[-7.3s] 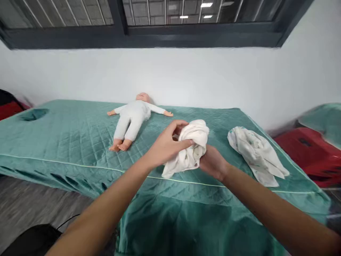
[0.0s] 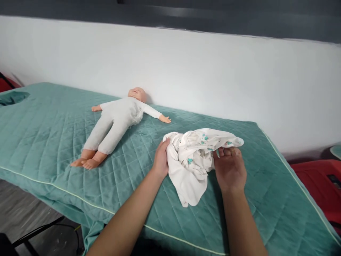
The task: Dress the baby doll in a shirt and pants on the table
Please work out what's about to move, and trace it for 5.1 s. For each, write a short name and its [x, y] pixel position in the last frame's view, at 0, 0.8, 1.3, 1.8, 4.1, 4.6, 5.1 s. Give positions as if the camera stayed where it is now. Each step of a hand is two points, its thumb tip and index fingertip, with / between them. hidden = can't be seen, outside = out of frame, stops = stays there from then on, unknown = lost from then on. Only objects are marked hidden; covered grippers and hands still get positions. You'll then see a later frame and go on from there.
white baby shirt with printed sleeves: [189, 167] [186, 180] [191, 167] stops
white baby pants with teal print: [205, 146] [197, 159] [229, 175] [262, 192] [308, 238] stops
right hand: [233, 149]/[231, 149] [192, 167]/[202, 151] unknown

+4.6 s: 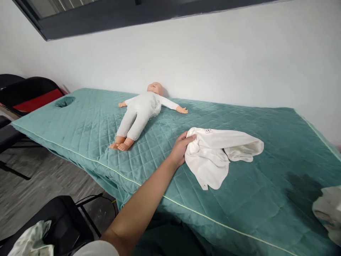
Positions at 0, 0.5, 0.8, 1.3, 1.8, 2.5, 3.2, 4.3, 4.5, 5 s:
white baby shirt with printed sleeves: [214, 153] [212, 154] [211, 155] [210, 154] [210, 154] [210, 154] [210, 154] [210, 154] [209, 160] [224, 140]
left hand: [198, 135]/[197, 133] [199, 135]/[198, 133] [198, 135]/[197, 133] [194, 167]/[202, 167] [178, 194]/[192, 191] [165, 200]/[173, 203] [173, 201]/[180, 201] [180, 140]/[181, 139] [202, 136]/[201, 134] [188, 114]/[200, 105]

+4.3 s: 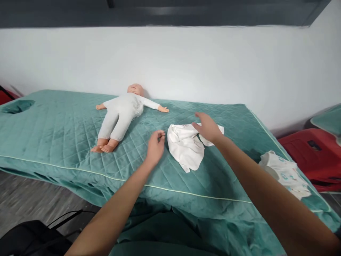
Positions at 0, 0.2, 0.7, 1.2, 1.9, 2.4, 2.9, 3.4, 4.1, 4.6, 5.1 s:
white baby shirt with printed sleeves: [188, 144] [189, 147] [195, 125] [195, 137] [188, 144] [186, 140] [186, 140] stops
left hand: [164, 134]/[165, 133] [182, 129]/[181, 127] [168, 108]/[177, 101] [162, 110]/[160, 107] [177, 127]/[176, 124] [179, 122]/[175, 114] [180, 122]/[176, 115] [179, 120]/[175, 114] [179, 124]/[174, 119] [179, 139]/[174, 131] [151, 130]/[149, 122]
right hand: [194, 125]/[194, 114] [186, 131]/[180, 121] [226, 98]/[221, 97] [236, 116]/[236, 117] [191, 128]/[198, 123] [191, 127]/[200, 116] [193, 126]/[201, 116] [195, 123]/[202, 114] [193, 125]/[199, 120] [192, 140]/[198, 133] [228, 135]/[222, 133]

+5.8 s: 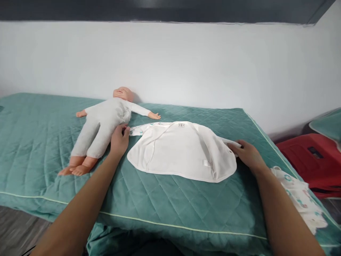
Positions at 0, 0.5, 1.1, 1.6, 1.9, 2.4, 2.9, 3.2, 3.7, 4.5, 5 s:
white baby shirt with printed sleeves: [181, 151] [181, 150] [180, 153] [180, 153] [180, 153] [180, 153] [180, 153] [165, 155] stops
baby doll: [108, 117] [108, 117] [108, 117] [108, 117] [108, 113] [162, 116] [189, 130] [188, 137] [189, 139] [198, 141] [198, 141]
left hand: [128, 128]/[129, 127] [130, 133]/[131, 129] [124, 132]/[129, 126] [88, 124]/[91, 122] [93, 113]/[103, 120] [145, 113]/[154, 115] [174, 131]/[177, 133] [161, 131]/[164, 126] [158, 126]/[157, 125] [148, 128]/[151, 127] [147, 128]/[147, 124]
right hand: [229, 143]/[231, 148] [239, 133]/[242, 133] [205, 131]/[203, 123] [129, 98]/[140, 96] unknown

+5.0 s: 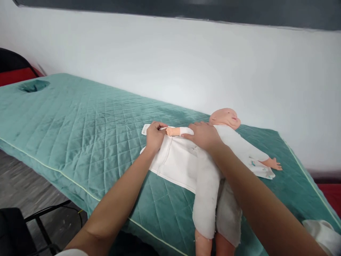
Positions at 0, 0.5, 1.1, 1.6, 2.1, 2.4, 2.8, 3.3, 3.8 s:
white baby shirt with printed sleeves: [178, 162] [178, 162] [176, 161] [179, 164] [178, 164] [179, 164] [178, 164] [169, 157] [184, 154]
baby doll: [218, 158] [218, 157] [217, 157] [217, 158] [218, 158] [217, 154] [218, 150] [202, 147] hidden
left hand: [165, 130]/[166, 126] [166, 131]/[168, 127] [176, 133]/[177, 132] [186, 137]/[188, 132] [183, 135]/[180, 135] [184, 135]/[183, 138] [188, 131]/[189, 136] [198, 121]/[198, 127] [215, 123]/[218, 124]
right hand: [183, 133]/[189, 132] [183, 133]/[189, 132] [179, 132]/[186, 130] [186, 131]/[186, 130] [186, 133]/[187, 128] [224, 127]/[222, 125] [244, 142]/[241, 138] [225, 145]/[223, 134] unknown

